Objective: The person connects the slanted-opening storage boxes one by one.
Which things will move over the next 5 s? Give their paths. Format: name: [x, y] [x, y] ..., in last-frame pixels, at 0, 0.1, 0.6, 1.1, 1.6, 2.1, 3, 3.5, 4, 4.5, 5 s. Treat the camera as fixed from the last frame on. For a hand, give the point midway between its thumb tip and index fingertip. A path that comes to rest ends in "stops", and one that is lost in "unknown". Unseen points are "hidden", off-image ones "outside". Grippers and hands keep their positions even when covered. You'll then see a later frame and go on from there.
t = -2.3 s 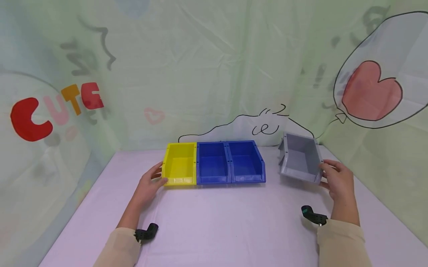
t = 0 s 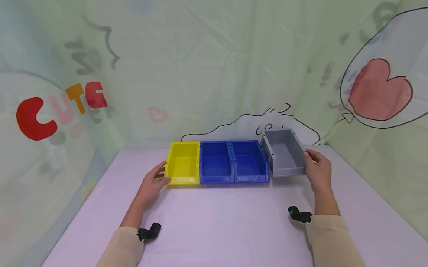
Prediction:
right hand: [316, 151] [316, 151] [317, 150] [316, 148] [315, 143] [298, 148] [280, 159] [280, 160] stops

